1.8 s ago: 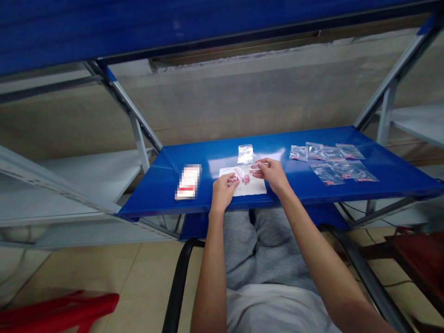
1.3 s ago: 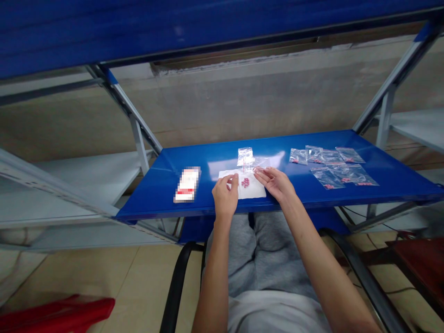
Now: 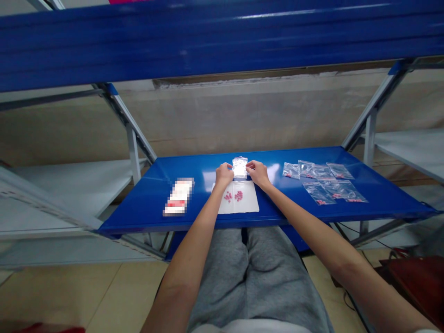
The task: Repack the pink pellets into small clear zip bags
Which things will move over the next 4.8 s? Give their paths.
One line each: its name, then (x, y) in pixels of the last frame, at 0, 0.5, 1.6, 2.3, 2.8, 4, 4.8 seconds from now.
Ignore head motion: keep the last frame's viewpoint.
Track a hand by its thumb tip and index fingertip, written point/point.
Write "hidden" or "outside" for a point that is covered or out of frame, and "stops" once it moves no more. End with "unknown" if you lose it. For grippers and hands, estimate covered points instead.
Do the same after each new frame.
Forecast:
small clear zip bag: (291, 170) (291, 170) (274, 188) (251, 211) (248, 216) (244, 195) (240, 196)
left hand: (231, 173)/(233, 168) (232, 168)/(231, 163) (271, 182)/(273, 180) (247, 196)/(248, 191) (241, 194)/(243, 196) (237, 199)/(232, 202) (231, 199)/(230, 200)
right hand: (248, 168)/(246, 168) (272, 165)/(269, 161) (275, 188)/(271, 189) (248, 197)/(250, 198) (245, 199)/(249, 201) (255, 193)/(259, 188) (255, 192)/(256, 190)

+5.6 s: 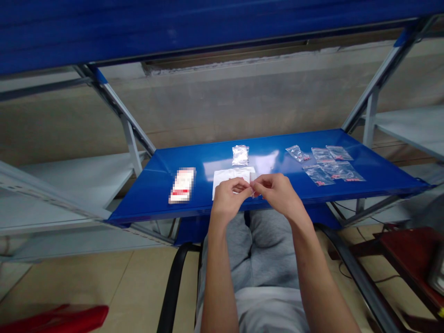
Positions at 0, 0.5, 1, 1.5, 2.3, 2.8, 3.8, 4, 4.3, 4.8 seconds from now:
small clear zip bag: (246, 179) (247, 179) (248, 182) (249, 181) (236, 172) stops
left hand: (254, 188)/(252, 190) (248, 187)/(250, 188) (243, 181)/(244, 182) (244, 181)/(253, 174) (229, 171)/(232, 166) (229, 173)/(228, 165) (230, 173)/(232, 167) (231, 174)/(232, 164) (235, 175)/(233, 167) (230, 175)/(233, 169)
right hand: (253, 184)/(252, 193) (255, 187)/(254, 195) (259, 189)/(259, 197) (258, 178)/(259, 188) (242, 166)/(241, 165) (243, 167)/(242, 166) stops

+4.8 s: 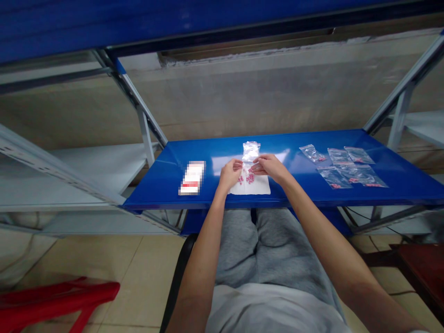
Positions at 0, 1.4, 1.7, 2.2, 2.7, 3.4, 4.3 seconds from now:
right hand: (256, 163)/(253, 163) (252, 168)/(250, 165) (251, 170)/(248, 164) (252, 170)/(251, 166) (253, 169)/(250, 165) (255, 168)/(251, 165) (255, 165)/(251, 162)

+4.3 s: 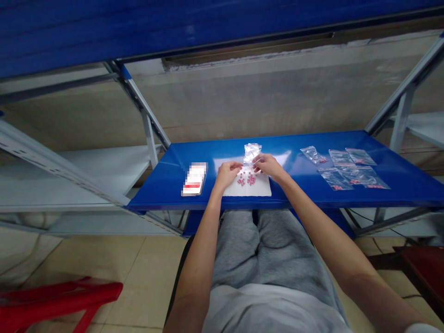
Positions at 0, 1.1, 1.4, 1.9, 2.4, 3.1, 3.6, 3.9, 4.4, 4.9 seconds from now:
small clear zip bag: (248, 166) (255, 150) stops
small clear zip bag: (336, 179) (336, 179) (336, 179) (334, 179) (331, 178) (275, 175) (270, 181) (272, 182) (272, 175) (268, 184)
left hand: (239, 169)/(244, 166) (253, 156)/(249, 148) (249, 154)/(248, 148) (249, 155)/(249, 151) (257, 176)/(258, 173) (276, 176)/(276, 175) (256, 175)/(257, 175) (262, 184)/(261, 186) (269, 178)/(265, 182) (272, 182)/(272, 185)
right hand: (257, 166)/(252, 163) (260, 142)/(259, 144) (262, 144)/(261, 139) (311, 162)/(309, 161) (333, 181)/(341, 181) (278, 176)/(283, 177) (270, 182)/(271, 179) (274, 177)/(276, 170) (280, 168)/(282, 168) (269, 176)/(274, 183)

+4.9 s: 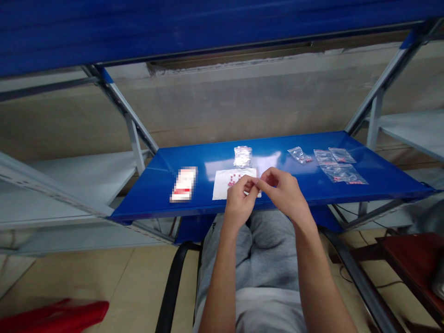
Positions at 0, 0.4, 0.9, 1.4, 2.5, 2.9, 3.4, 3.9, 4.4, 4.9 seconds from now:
small clear zip bag: (255, 186) (256, 186) (257, 187) (253, 182) (252, 180) (251, 173) (253, 176) (252, 177) (252, 176) (251, 173)
left hand: (260, 184)/(260, 187) (265, 188)/(260, 192) (260, 186)/(257, 191) (246, 183)/(247, 186) (248, 182)/(249, 178) (243, 176)/(246, 170) (242, 179)/(246, 177) (242, 179)/(244, 178) (236, 174)/(244, 172) (233, 171)/(243, 167)
right hand: (256, 179)/(262, 185) (258, 182)/(259, 188) (259, 182)/(259, 189) (260, 184)/(260, 191) (263, 175)/(260, 175) (261, 169)/(260, 169) (267, 172)/(266, 172) (265, 172)/(265, 172) (264, 172)/(264, 172) (265, 168)/(264, 168)

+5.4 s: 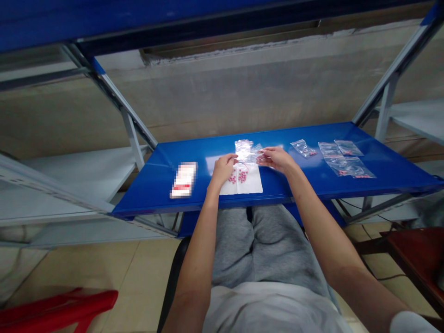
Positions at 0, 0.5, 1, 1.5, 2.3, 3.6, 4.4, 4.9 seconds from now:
small clear zip bag: (249, 156) (239, 165) (238, 166) (237, 167) (237, 168) (245, 153) stops
left hand: (232, 160)/(238, 157) (224, 168)/(227, 160) (227, 173)/(229, 163) (230, 173)/(229, 164) (230, 173)/(229, 164) (242, 154)/(241, 151) (236, 147)/(234, 144) (240, 146)/(238, 146)
right hand: (260, 153)/(258, 153) (245, 154)/(245, 155) (246, 155)/(244, 157) (241, 162)/(241, 158) (241, 167)/(240, 159) (248, 146)/(250, 149) (254, 165)/(251, 167) (250, 149)/(251, 148)

